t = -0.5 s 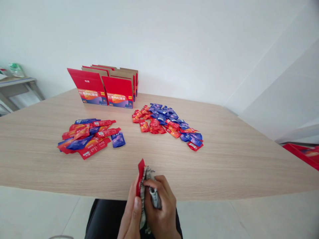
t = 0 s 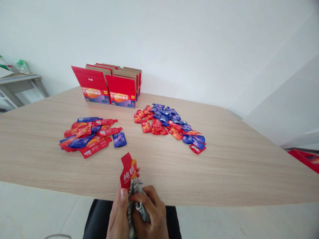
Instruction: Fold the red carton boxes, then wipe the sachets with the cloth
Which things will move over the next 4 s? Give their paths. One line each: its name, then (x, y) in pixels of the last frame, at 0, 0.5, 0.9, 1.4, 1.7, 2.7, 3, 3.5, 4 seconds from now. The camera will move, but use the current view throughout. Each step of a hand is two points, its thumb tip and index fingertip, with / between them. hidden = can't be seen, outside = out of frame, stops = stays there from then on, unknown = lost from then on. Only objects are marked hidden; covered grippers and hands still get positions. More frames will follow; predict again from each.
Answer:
gray striped cloth: (137, 202) (146, 193) (158, 190) (177, 183) (181, 182) (177, 183) (178, 183) (162, 186) (147, 192)
red sachet: (129, 174) (112, 152) (100, 137) (88, 131) (82, 127) stops
red sachet: (147, 127) (147, 127) (147, 127) (147, 127) (147, 127) (144, 127) (143, 130) (159, 162) (140, 170)
right hand: (138, 203)/(130, 200) (146, 196)/(138, 193) (160, 184)/(154, 183) (178, 172)/(174, 171) (182, 169)/(179, 169) (179, 173)/(174, 171) (179, 172)/(175, 170) (164, 176)/(160, 176) (148, 189)/(141, 185)

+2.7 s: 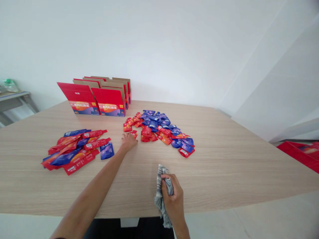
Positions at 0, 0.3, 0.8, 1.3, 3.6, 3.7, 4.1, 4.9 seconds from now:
gray striped cloth: (163, 191) (163, 192) (143, 197) (126, 206) (145, 207) (147, 208) (138, 207) (134, 193)
red sachet: (133, 135) (130, 139) (141, 172) (120, 183) hidden (107, 211) (107, 200) (130, 215)
left hand: (136, 139)/(133, 135) (135, 142)/(131, 137) (133, 187)/(138, 171) (114, 203)/(121, 182) unknown
right hand: (164, 180)/(160, 179) (164, 180)/(160, 178) (146, 187)/(141, 187) (128, 203)/(119, 199) (144, 196)/(141, 200) (146, 195)/(144, 199) (139, 202)/(134, 204) (138, 190)/(130, 186)

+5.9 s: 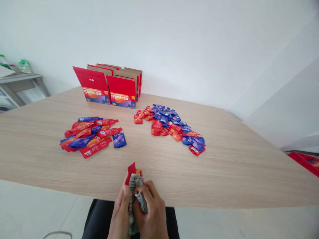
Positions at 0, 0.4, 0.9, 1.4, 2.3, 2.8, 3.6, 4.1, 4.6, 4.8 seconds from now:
gray striped cloth: (136, 197) (131, 203) (151, 189) (164, 186) (167, 184) (165, 184) (170, 186) (164, 196) (155, 200) (157, 199)
red sachet: (132, 175) (128, 169) (86, 123) (89, 127) (115, 119) (109, 121) stops
red sachet: (138, 119) (138, 119) (138, 119) (138, 119) (138, 119) (140, 117) (158, 160) (158, 177) (148, 174) (150, 178)
left hand: (128, 186)/(130, 176) (116, 162)/(126, 159) (87, 112)/(87, 112) (95, 116)/(87, 111) (120, 124)/(118, 124) (143, 122)/(139, 117) (156, 171)/(156, 157) (149, 199)/(153, 178) (141, 196)/(141, 173) (143, 202)/(142, 177)
right hand: (140, 197)/(132, 195) (138, 201)/(130, 197) (156, 183)/(149, 184) (165, 175)/(161, 177) (167, 174)/(164, 175) (167, 176)/(164, 175) (172, 173)/(168, 175) (162, 186)/(159, 179) (152, 195)/(147, 190) (154, 191)/(149, 188)

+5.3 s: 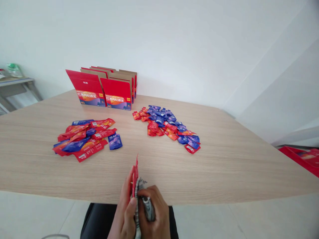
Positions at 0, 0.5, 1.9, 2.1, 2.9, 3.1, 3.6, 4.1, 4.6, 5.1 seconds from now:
gray striped cloth: (143, 204) (150, 205) (156, 194) (156, 192) (161, 191) (167, 185) (160, 182) (160, 181) (159, 181) (164, 181)
red sachet: (135, 178) (124, 191) (148, 192) (148, 199) (104, 134) (93, 128) (92, 128) (87, 130) stops
red sachet: (171, 135) (171, 135) (171, 135) (171, 135) (171, 135) (171, 135) (171, 135) (171, 135) (173, 135) (172, 142)
left hand: (131, 194)/(131, 173) (127, 193)/(130, 189) (143, 202)/(148, 181) (143, 204)/(146, 182) (111, 136)/(105, 131) (100, 125)/(93, 126) (100, 124)/(93, 125) (149, 134)/(155, 130) (172, 142)/(175, 135) (170, 147)/(172, 141)
right hand: (141, 201)/(135, 198) (149, 195)/(145, 197) (153, 187)/(151, 190) (154, 187)/(151, 189) (161, 179)/(158, 182) (168, 173)/(165, 174) (163, 172)/(159, 171) (163, 174)/(159, 171) (163, 175)/(158, 172) (167, 175)/(163, 173)

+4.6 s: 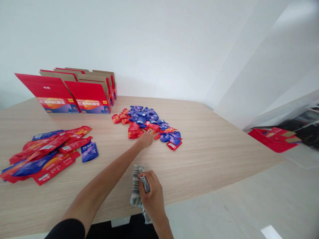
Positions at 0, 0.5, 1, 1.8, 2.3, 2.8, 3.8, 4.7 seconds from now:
gray striped cloth: (139, 189) (142, 188) (152, 190) (143, 198) (126, 223) (112, 208) (116, 209) (110, 228)
red sachet: (156, 135) (155, 143) (154, 150) (129, 185) (97, 206) (87, 202) hidden (90, 199)
left hand: (155, 142)/(157, 135) (153, 148)/(155, 141) (153, 155)/(153, 149) (128, 184)/(133, 183) (114, 192)/(120, 183) (89, 185)/(106, 176) (108, 201)/(128, 195) (96, 187)/(101, 172)
right hand: (143, 180)/(137, 179) (145, 180)/(141, 179) (155, 177)/(152, 178) (144, 185)/(144, 169) (119, 199)/(115, 192) (116, 199)/(111, 195) (117, 201)/(109, 199) (106, 216)/(105, 205)

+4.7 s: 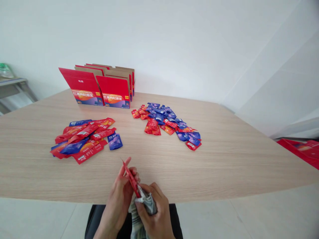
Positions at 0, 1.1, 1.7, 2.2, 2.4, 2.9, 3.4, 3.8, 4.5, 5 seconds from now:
gray striped cloth: (142, 210) (166, 196) (156, 200) (146, 208) (159, 197) (138, 211) (159, 199) (160, 188) (182, 176) (205, 147)
red sachet: (132, 180) hidden (149, 180) (139, 178) (152, 209) (128, 179) (119, 169) (69, 136) (66, 137) (66, 137)
right hand: (137, 199)/(135, 189) (164, 186)/(161, 183) (154, 193)/(150, 189) (147, 201)/(142, 197) (157, 188)/(152, 185) (140, 204)/(132, 198) (158, 185)/(153, 184) (160, 174)/(156, 172) (180, 157)/(180, 152) (190, 140)/(193, 138)

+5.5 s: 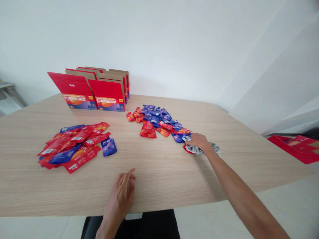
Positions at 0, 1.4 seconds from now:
left hand: (132, 180)/(135, 169) (126, 181)/(127, 168)

